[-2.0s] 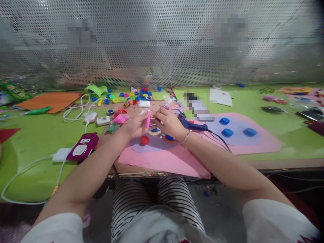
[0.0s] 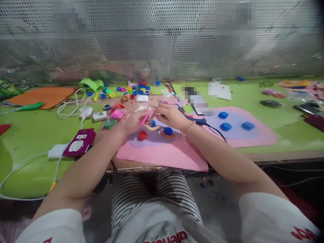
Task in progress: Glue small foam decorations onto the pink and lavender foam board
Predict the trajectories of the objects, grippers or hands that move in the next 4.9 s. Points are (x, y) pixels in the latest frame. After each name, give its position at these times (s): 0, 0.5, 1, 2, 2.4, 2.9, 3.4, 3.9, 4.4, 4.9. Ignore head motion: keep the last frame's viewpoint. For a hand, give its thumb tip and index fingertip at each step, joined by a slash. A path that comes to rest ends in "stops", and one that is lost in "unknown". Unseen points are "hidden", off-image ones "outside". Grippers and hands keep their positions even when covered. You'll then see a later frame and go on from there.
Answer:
pink foam strip: (145, 119) (143, 117) (143, 118) (146, 120) (146, 120) (147, 118) (147, 118) (151, 116) (153, 112) (153, 108)
left hand: (151, 111)/(147, 117) (148, 110)/(146, 116) (149, 110)/(146, 117) (153, 111)/(149, 115) (154, 111)/(148, 117) (153, 114)/(151, 115) (151, 111)/(148, 115) (149, 109)/(149, 111) (146, 107)/(151, 108) (151, 111)/(152, 109)
right hand: (156, 114)/(154, 116) (157, 108)/(151, 107) (154, 110)/(160, 112) (157, 102)/(159, 108) (155, 106)/(160, 110) (155, 111)/(159, 110) (153, 110)/(155, 109) (156, 111)/(153, 114) (151, 116)/(157, 118) (153, 109)/(154, 113)

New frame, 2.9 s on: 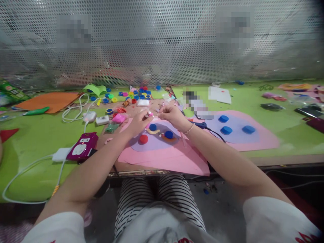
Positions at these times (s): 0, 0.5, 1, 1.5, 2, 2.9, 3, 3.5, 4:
pink foam strip: (148, 122) (148, 122) (152, 120) (154, 116) (154, 112) (152, 116) stops
left hand: (154, 118)/(151, 119) (152, 115)/(149, 119) (150, 113)/(150, 115) (147, 111)/(152, 112) (152, 115)/(152, 113) (154, 116)/(149, 117) (153, 116)/(149, 117) (149, 114)/(149, 113) (150, 114)/(149, 113)
right hand: (156, 115)/(160, 114) (154, 114)/(156, 114) (157, 115)/(154, 118) (152, 120)/(158, 122) (154, 113)/(155, 117) (152, 118)/(155, 122) stops

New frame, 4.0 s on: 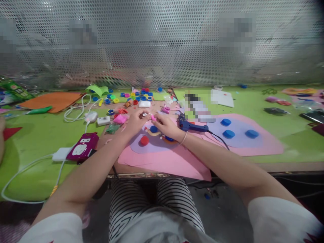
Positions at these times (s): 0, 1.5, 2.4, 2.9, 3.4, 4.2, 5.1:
right hand: (152, 121)/(154, 123) (154, 118)/(155, 122) (153, 119)/(152, 122) (152, 120)/(157, 125) (152, 122)/(159, 127) (152, 123)/(151, 125) (157, 111)/(159, 119)

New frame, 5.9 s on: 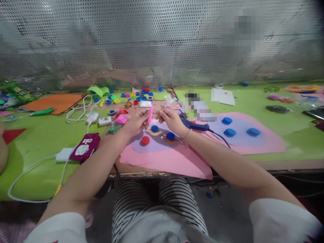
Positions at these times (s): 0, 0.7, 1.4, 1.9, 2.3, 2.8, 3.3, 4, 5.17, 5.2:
pink foam strip: (150, 115) (150, 116) (151, 119) (152, 121) stops
left hand: (152, 111)/(150, 118) (153, 113)/(153, 114) (153, 113)/(154, 116) (155, 115)/(156, 117) stops

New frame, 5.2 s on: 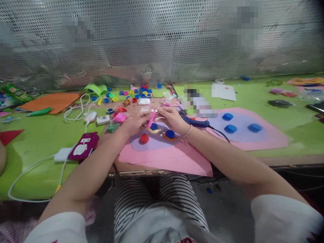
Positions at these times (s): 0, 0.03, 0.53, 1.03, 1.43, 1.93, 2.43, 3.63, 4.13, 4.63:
pink foam strip: (151, 119) (151, 119) (152, 120) (153, 119) (150, 113) (150, 114) (151, 113) (147, 111) (149, 110) (151, 111)
left hand: (154, 114)/(155, 117) (154, 114)/(155, 117) (154, 115)/(155, 117) (154, 114)/(152, 118) (151, 111)/(148, 112) stops
right hand: (158, 109)/(156, 113) (158, 109)/(156, 113) (157, 110)/(156, 113) (156, 110)/(154, 114) (150, 118)/(151, 119) (151, 117)/(152, 119) (151, 115)/(151, 116) (150, 116)/(151, 120) (150, 116)/(153, 117) (151, 114)/(155, 116)

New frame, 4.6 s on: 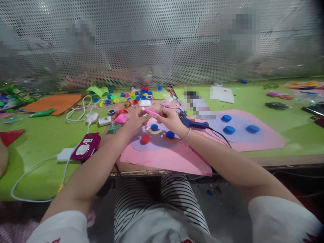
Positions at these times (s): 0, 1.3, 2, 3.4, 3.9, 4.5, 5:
pink foam strip: (152, 113) (155, 115) (154, 120) hidden hidden (153, 120) (154, 119)
left hand: (153, 115)/(150, 115) (143, 116)/(141, 110) (146, 121)/(153, 118) (147, 121)/(152, 109) (141, 109)/(153, 108) (143, 122)/(148, 118) (144, 118)/(145, 115)
right hand: (152, 116)/(156, 117) (160, 114)/(160, 115) (161, 116)/(159, 119) (156, 120)/(149, 115) (152, 124)/(145, 120) (157, 116)/(155, 117) (159, 114)/(156, 113)

